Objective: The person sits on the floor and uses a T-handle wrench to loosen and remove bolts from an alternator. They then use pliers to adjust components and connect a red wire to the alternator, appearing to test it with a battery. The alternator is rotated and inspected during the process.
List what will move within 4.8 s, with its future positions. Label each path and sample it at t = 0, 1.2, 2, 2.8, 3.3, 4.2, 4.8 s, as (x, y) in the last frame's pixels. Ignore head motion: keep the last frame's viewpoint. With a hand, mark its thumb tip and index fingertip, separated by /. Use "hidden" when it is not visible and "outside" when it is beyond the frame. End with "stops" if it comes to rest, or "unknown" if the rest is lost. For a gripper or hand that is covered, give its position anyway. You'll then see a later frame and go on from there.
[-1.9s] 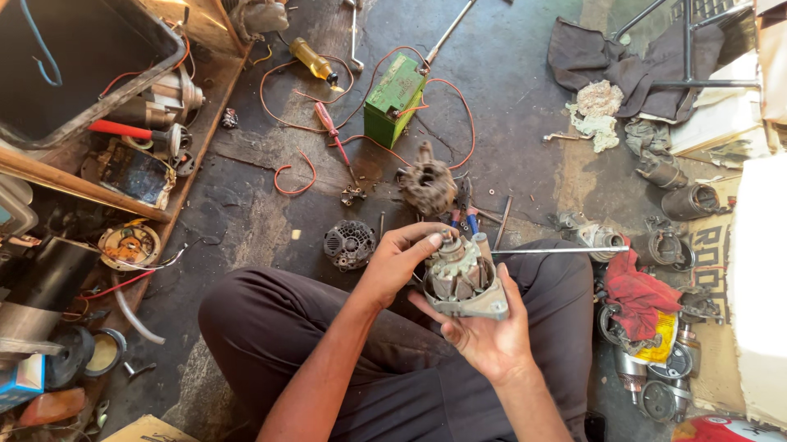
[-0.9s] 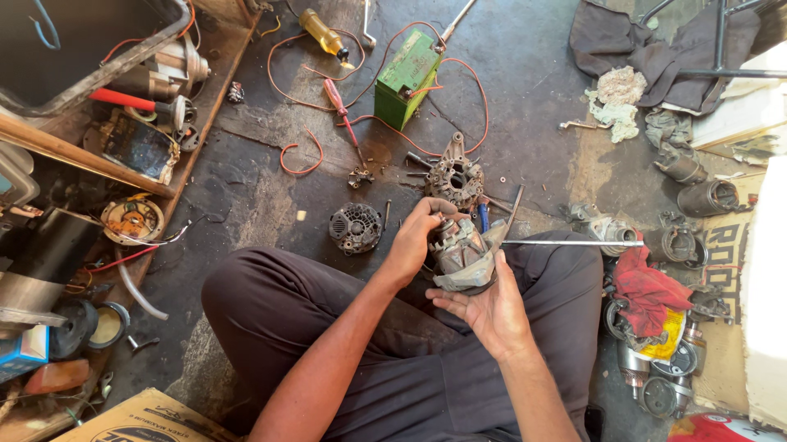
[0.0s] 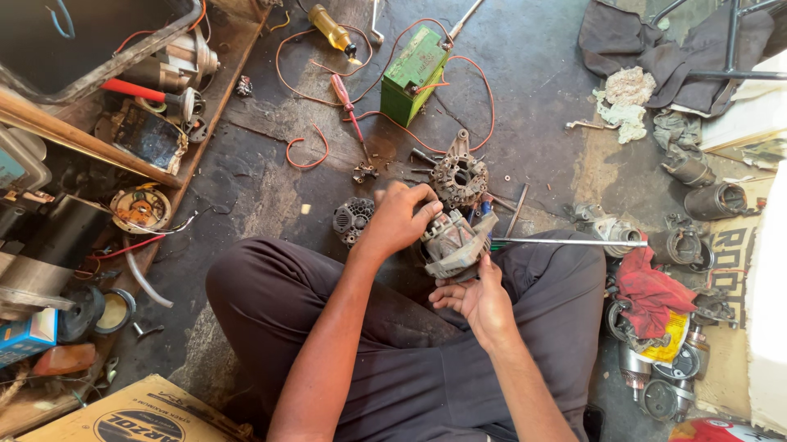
alternator housing with rotor: (455, 246) (453, 241) (488, 248) (461, 239) (452, 241) (449, 240) (455, 239)
left hand: (440, 207)/(434, 207) (428, 190)/(428, 209) (493, 245)/(481, 226) (478, 243)/(463, 233) (370, 165)/(370, 168) (413, 186)/(413, 173) (417, 200)/(410, 175)
right hand: (490, 254)/(458, 259) (452, 277)/(487, 255) (474, 284)/(518, 257) (450, 271)/(486, 249) (461, 256)/(480, 233) (470, 251)/(476, 225) (465, 263)/(451, 216)

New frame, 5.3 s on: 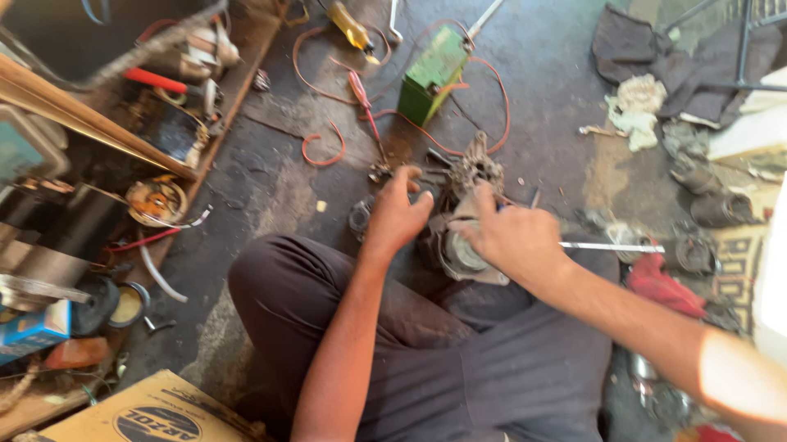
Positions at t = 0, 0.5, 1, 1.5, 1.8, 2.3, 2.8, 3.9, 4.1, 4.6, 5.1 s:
left hand: (429, 196)/(417, 173) (426, 194)/(416, 172) (440, 241)/(441, 188) (443, 285)/(462, 207) (442, 287)/(462, 208) (443, 288)/(462, 207) (454, 292)/(466, 202) (460, 284)/(468, 214) (462, 284)/(467, 214) (463, 284)/(468, 214) (399, 179)/(391, 158)
right hand: (462, 229)/(482, 186) (472, 270)/(482, 207) (455, 274)/(480, 215) (448, 263)/(477, 221) (447, 264)/(473, 220) (470, 264)/(482, 228) (473, 261)/(478, 227) (467, 254)/(484, 235) (464, 252)/(483, 233) (474, 259)/(480, 227) (528, 226)/(531, 215)

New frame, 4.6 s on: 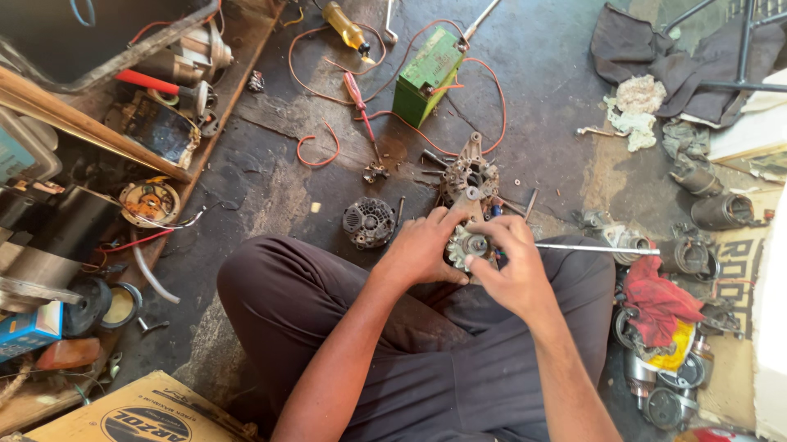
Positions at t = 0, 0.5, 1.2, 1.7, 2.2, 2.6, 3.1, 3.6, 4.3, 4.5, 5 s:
long red battery wire: (504, 118) (504, 118) (484, 108) (634, 142) (591, 215) (599, 193) (592, 197) (594, 206) (563, 257) (558, 272) (562, 282)
long orange battery wire: (296, 80) (296, 80) (296, 80) (296, 80) (296, 80) (296, 80) (298, 97) (198, 66) (530, 284) (538, 285) (504, 300)
left hand: (462, 284)/(466, 214) (398, 179)/(390, 158) (416, 186)/(402, 171) (442, 166)/(429, 165) (381, 110)/(365, 86) (329, 116)/(326, 82) (293, 107)/(273, 89) (77, 105)/(36, 92) (434, 320)/(421, 305) (363, 263)/(373, 247) (349, 196)/(353, 202)
right hand: (473, 258)/(478, 227) (527, 225)/(530, 215) (480, 131)/(493, 126) (653, 142)/(678, 99) (690, 164)/(709, 134) (685, 167)/(697, 143) (676, 172)/(680, 155) (661, 188)/(660, 175) (523, 319)/(511, 309) (550, 331)/(543, 336) (475, 361)/(471, 348)

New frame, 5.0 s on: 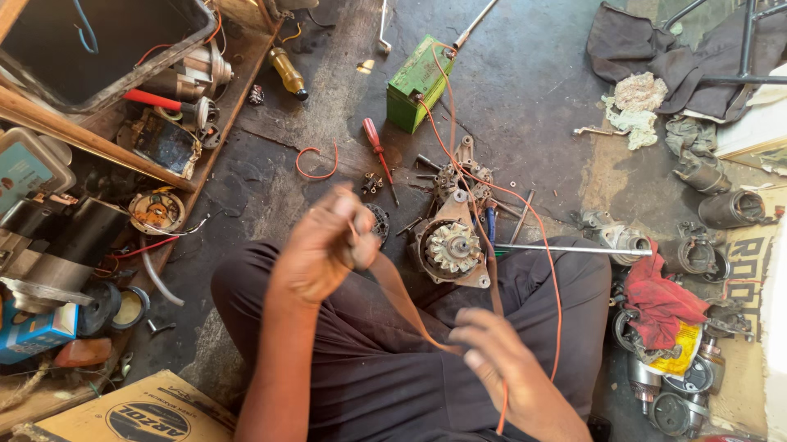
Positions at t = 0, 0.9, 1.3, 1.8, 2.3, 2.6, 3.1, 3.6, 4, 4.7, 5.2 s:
long red battery wire: (556, 282) (560, 260) (559, 252) (565, 261) (566, 262) (566, 263) (565, 264) (566, 264) (565, 263) (574, 281) (574, 283)
long orange battery wire: (492, 301) (473, 294) (473, 295) (477, 294) (476, 295) (476, 294) (476, 294) (476, 295) (475, 295) (472, 300) (469, 303)
left hand: (345, 200)/(349, 206) (452, 253)/(450, 242) stops
right hand: (474, 364)/(470, 351) (499, 330)/(494, 315) (513, 294)/(511, 283) (487, 273)/(489, 270) (490, 268)/(491, 265) (486, 269)/(488, 265) (488, 269)/(489, 265) (485, 270)/(488, 266) (482, 274)/(482, 269) (478, 283)/(482, 282) (478, 289)/(484, 294)

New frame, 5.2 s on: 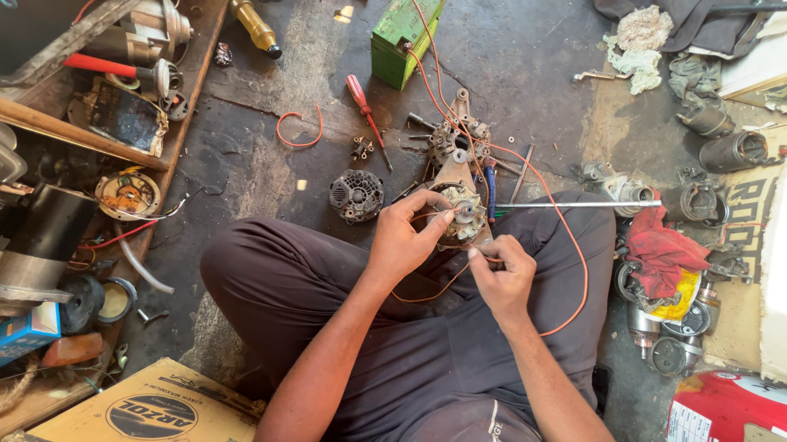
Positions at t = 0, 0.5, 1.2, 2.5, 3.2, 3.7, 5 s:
long red battery wire: (571, 237) (570, 235) (576, 229) (550, 236) (541, 240) (544, 230) (548, 242)
long orange battery wire: (466, 265) (467, 263) (479, 247) (489, 246) (488, 245) (475, 253) (468, 262)
left hand: (448, 215)/(448, 206) (442, 212)/(446, 206) (490, 270)/(491, 262) (502, 279)/(508, 267) (502, 276)/(509, 262) (468, 229)/(468, 225) (458, 206)/(457, 201)
right hand: (474, 249)/(480, 255) (483, 248)/(489, 254) (507, 273)/(512, 260) (521, 283)/(515, 279) (519, 281)/(509, 278) (501, 258)/(506, 239) (481, 250)/(482, 245)

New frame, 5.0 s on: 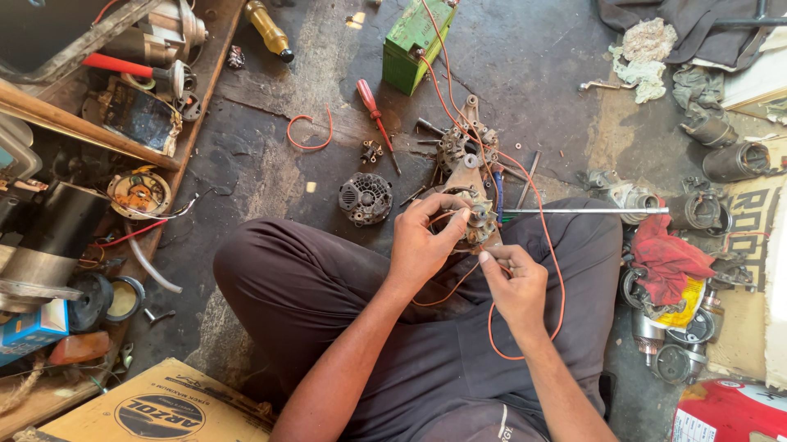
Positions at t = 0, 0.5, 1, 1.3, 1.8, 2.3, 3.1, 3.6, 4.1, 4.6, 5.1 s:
right hand: (485, 256)/(485, 251) (479, 252)/(481, 252) (483, 252)/(484, 250) (483, 254)/(485, 252) (482, 254)/(484, 252) (479, 253)/(481, 250) (484, 229)/(488, 233) stops

